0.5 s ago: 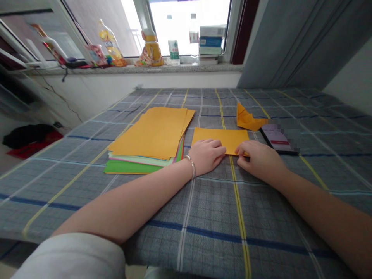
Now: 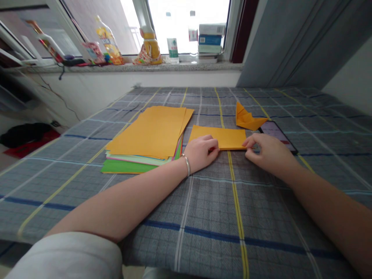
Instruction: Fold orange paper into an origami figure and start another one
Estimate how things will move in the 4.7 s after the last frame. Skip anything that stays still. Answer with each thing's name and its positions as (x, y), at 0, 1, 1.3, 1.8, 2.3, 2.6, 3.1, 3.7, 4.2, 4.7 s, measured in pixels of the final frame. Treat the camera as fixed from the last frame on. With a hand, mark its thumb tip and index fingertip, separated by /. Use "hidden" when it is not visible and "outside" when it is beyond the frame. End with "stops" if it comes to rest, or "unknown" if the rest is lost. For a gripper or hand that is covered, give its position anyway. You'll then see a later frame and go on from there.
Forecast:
folded orange paper sheet: (219, 138) (220, 141) (224, 143) (226, 143) (226, 143) (226, 143) (226, 144) (225, 144) (225, 146) (227, 143)
left hand: (217, 149)/(215, 153) (223, 156)/(220, 156) (219, 156)/(218, 154) (212, 154)/(211, 153) (207, 152)/(205, 151) (200, 151)/(198, 151) (189, 149)/(188, 150) (187, 150)/(187, 151) (184, 151)/(185, 153) (202, 151)/(201, 141)
right hand: (249, 150)/(250, 150) (233, 158)/(235, 162) (236, 159)/(236, 162) (238, 162)/(239, 166) (240, 163)/(239, 165) (240, 164)/(240, 166) (241, 164)/(241, 167) (246, 164)/(248, 166) unknown

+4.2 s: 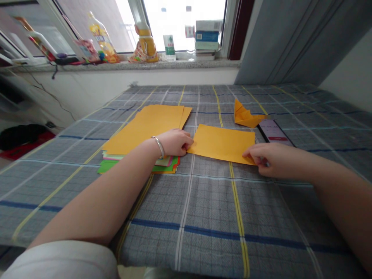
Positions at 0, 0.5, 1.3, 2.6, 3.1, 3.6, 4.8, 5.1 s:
folded orange paper sheet: (224, 143) (226, 140) (226, 148) (233, 148) (232, 149) (228, 149) (230, 147) (230, 147)
left hand: (182, 149)/(183, 151) (201, 149)/(199, 140) (202, 145)/(202, 135) (209, 138)/(215, 136) (211, 140)/(214, 133) (206, 139)/(210, 128) (207, 137)/(207, 129) (206, 137)/(208, 130)

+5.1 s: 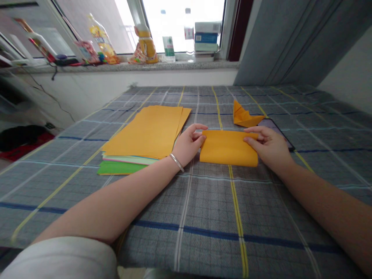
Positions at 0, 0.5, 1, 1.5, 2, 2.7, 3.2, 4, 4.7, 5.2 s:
left hand: (205, 138)/(207, 131) (204, 136)/(209, 131) (203, 139)/(207, 137) (203, 138)/(210, 139) (208, 142)/(211, 143) (216, 145)/(218, 139) (225, 152)/(225, 141) (231, 158)/(227, 141) (232, 165)/(226, 140) (223, 166)/(224, 141)
right hand: (243, 139)/(242, 131) (243, 138)/(241, 133) (237, 140)/(232, 137) (237, 140)/(233, 140) (237, 140)/(233, 140) (236, 139)/(233, 140) (237, 139)/(233, 140) (236, 142)/(232, 138) (235, 164)/(227, 165) (241, 169)/(225, 169)

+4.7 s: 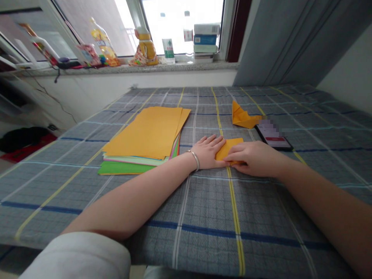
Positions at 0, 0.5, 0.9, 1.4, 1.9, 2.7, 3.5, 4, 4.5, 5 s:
folded orange paper sheet: (226, 151) (224, 152) (224, 152) (223, 152) (224, 152) (225, 142) (224, 143) (223, 141) (224, 139) (227, 143)
left hand: (231, 164)/(225, 140) (222, 165)/(223, 141) (212, 165)/(217, 142) (203, 166)/(212, 143) (205, 168)/(211, 141) (225, 151)/(221, 152) (219, 149)/(218, 150) (216, 146)/(216, 148) (216, 144)/(216, 145) (224, 150)/(222, 150)
right hand: (234, 164)/(226, 165) (239, 168)/(224, 169) (242, 168)/(232, 171) (251, 167)/(247, 173) unknown

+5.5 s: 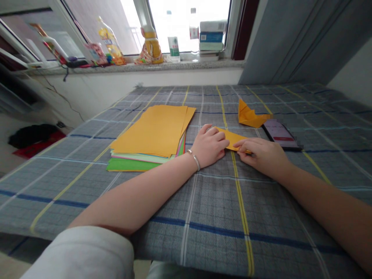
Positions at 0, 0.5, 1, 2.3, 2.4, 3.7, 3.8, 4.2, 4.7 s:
folded orange paper sheet: (231, 140) (230, 140) (230, 140) (226, 136) (226, 137) (241, 137) (240, 138) (236, 141) (235, 143)
left hand: (224, 147)/(224, 147) (214, 144)/(215, 144) (208, 143)/(210, 144) (206, 143)/(202, 145) (203, 142)/(201, 145) (217, 141)/(225, 143) (219, 147)/(225, 149) (221, 152)/(216, 151) (223, 147)/(215, 146)
right hand: (242, 151)/(242, 155) (243, 152)/(243, 156) (246, 152)/(246, 156) (252, 148)/(249, 149) (253, 148)/(251, 149) (259, 139)/(249, 130) (257, 140)/(249, 128) (247, 147)/(238, 134) (239, 157)/(236, 151)

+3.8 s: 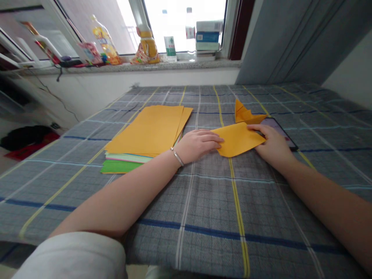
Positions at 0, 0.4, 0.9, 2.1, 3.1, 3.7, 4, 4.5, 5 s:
folded orange paper sheet: (237, 139) (232, 141) (232, 143) (223, 138) (225, 144) stops
left hand: (216, 148)/(221, 149) (217, 152)/(212, 152) (220, 148)/(211, 146) (206, 142)/(216, 134) (218, 151)/(221, 152) (222, 163)/(222, 163) (221, 158)/(217, 159) (219, 155)/(224, 149) (217, 173)/(226, 155)
right hand: (253, 140)/(245, 128) (244, 147)/(234, 135) (235, 157)/(232, 151) (237, 160)/(224, 157) (240, 147)/(246, 155) (238, 162)/(233, 157) (237, 150)/(242, 155) (235, 150)/(242, 154) (236, 149)/(243, 152)

